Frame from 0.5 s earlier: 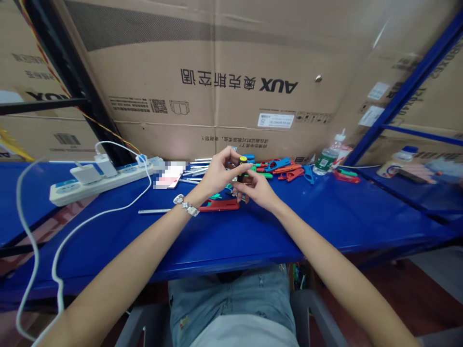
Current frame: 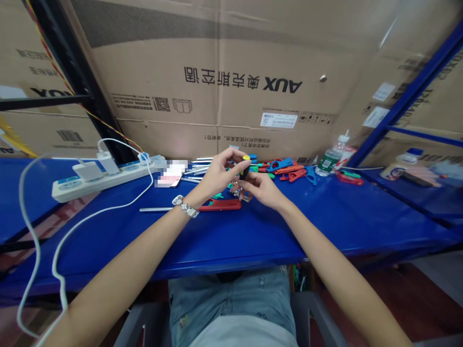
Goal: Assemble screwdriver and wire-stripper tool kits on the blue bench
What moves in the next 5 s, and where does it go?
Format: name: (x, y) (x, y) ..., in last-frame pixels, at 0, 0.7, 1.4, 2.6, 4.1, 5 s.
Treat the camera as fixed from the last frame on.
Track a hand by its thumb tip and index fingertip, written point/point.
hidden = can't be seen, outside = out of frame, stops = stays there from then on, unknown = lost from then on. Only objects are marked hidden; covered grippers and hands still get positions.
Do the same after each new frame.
left hand: (251, 162)/(248, 161) (250, 165)/(241, 160) (247, 159)/(246, 153) (251, 167)/(239, 162) (249, 161)/(248, 158) (240, 158)/(237, 159)

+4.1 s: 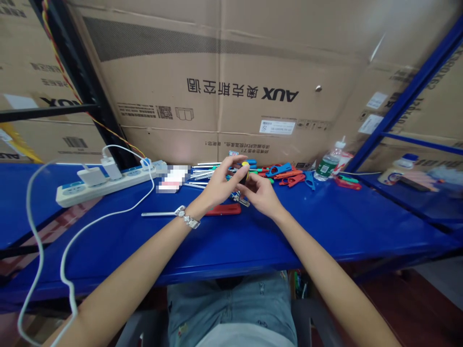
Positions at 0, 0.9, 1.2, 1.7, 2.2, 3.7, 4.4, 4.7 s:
black and yellow screwdriver: (242, 179) (243, 178) (248, 176) (260, 192) (259, 204) hidden hidden hidden
red long-neck lighter: (207, 211) (207, 211) (206, 212) (206, 212) (206, 213) (233, 216) (235, 216) (238, 218)
small green plastic collar: hidden hidden hidden hidden hidden (230, 234) (241, 229) (243, 232)
left hand: (249, 168)/(248, 164) (239, 164)/(237, 165) (235, 204)/(236, 205) (235, 201)/(236, 206) (237, 201)/(236, 204) (239, 175)/(238, 179) (223, 176)/(220, 183) (226, 179)/(222, 191)
right hand: (234, 185)/(241, 187) (234, 185)/(241, 188) (238, 182)/(239, 183) (252, 185)/(263, 196) (251, 197)/(261, 202) (243, 177)/(237, 180) (224, 173)/(226, 176) (225, 178)/(228, 180)

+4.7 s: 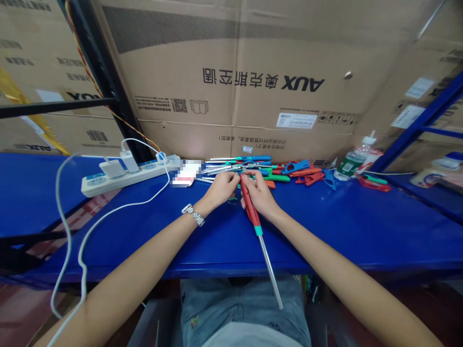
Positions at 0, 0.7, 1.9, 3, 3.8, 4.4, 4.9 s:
red long-neck lighter: (254, 216) (258, 204) (255, 206) (260, 200) (258, 204) (252, 211) (255, 215)
small green plastic collar: (258, 230) (258, 216) hidden (248, 175) (225, 155) hidden hidden
left hand: (240, 175)/(236, 187) (237, 191)/(240, 188) (238, 159)/(241, 173) (250, 168)/(247, 173) (225, 146)/(228, 152) (212, 139)/(220, 155) (191, 131)/(206, 151)
right hand: (241, 174)/(243, 176) (258, 167)/(258, 172) (240, 182)/(239, 192) (249, 171)/(247, 185) (243, 179)/(244, 191) (233, 183)/(238, 196) (232, 185)/(238, 198)

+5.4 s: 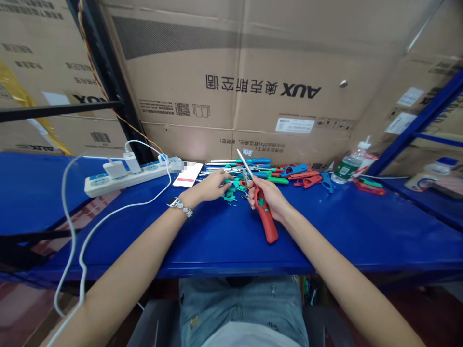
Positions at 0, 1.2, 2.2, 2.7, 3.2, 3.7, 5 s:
red long-neck lighter: (261, 203) (248, 184) (247, 167) (246, 170) (243, 169) (243, 170) (258, 170)
left hand: (232, 183)/(234, 184) (250, 168)/(249, 169) (245, 163)/(246, 164) (235, 164)/(235, 165) (234, 162)/(236, 162) (231, 160)/(233, 161) (260, 171)/(258, 168)
right hand: (250, 175)/(251, 184) (245, 160)/(242, 159) (249, 164)/(255, 176) (249, 159)/(256, 171) (246, 166)/(250, 167) (251, 160)/(253, 167) (258, 173)/(254, 171)

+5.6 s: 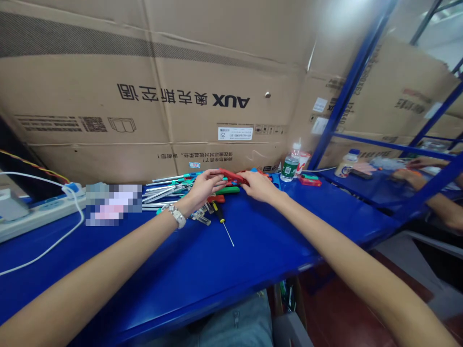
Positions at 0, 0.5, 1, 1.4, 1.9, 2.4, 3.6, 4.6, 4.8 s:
black and yellow screwdriver: (221, 221) (221, 221) (221, 221) (221, 221) (221, 221) (221, 221) hidden (222, 215) (217, 207)
red long-neck lighter: hidden hidden (230, 173) (226, 170) (209, 167) (227, 165) (163, 227) (156, 250) (152, 251)
left hand: (224, 177)/(223, 172) (220, 174)/(222, 174) (225, 178)/(220, 175) (214, 173)/(210, 173) (185, 165)/(183, 166) (194, 177)/(193, 169) (188, 231)/(191, 221) (188, 247)/(184, 242) (197, 244)/(194, 233)
right hand: (244, 184)/(235, 180) (247, 171)/(241, 170) (242, 174)/(237, 168) (237, 175)/(233, 172) (223, 172)/(219, 171) (247, 167)/(242, 164) (196, 229)/(181, 200) (216, 208)/(215, 200) (206, 195)/(212, 188)

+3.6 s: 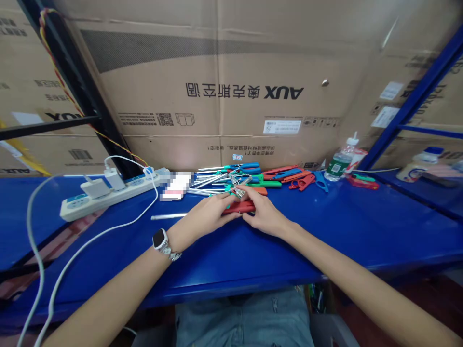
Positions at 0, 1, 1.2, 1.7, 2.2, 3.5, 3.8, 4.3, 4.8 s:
black and yellow screwdriver: hidden (266, 206) (266, 198) (246, 181) (245, 186) stops
red long-neck lighter: (221, 209) (215, 228) (213, 227) (206, 224) stops
left hand: (239, 216)/(240, 207) (239, 230)/(235, 225) (248, 229)/(242, 219) (241, 222)/(233, 220) (242, 224)/(235, 221) (247, 175)/(251, 171) (259, 177)/(244, 175) (251, 173)/(252, 175) (248, 172)/(254, 175)
right hand: (245, 215)/(233, 188) (260, 199)/(258, 191) (255, 186)/(258, 180) (237, 182)/(246, 169) (238, 193)/(246, 178) (241, 196)/(239, 196) (235, 199)/(238, 193) (237, 197)/(240, 198) (235, 198)/(240, 200)

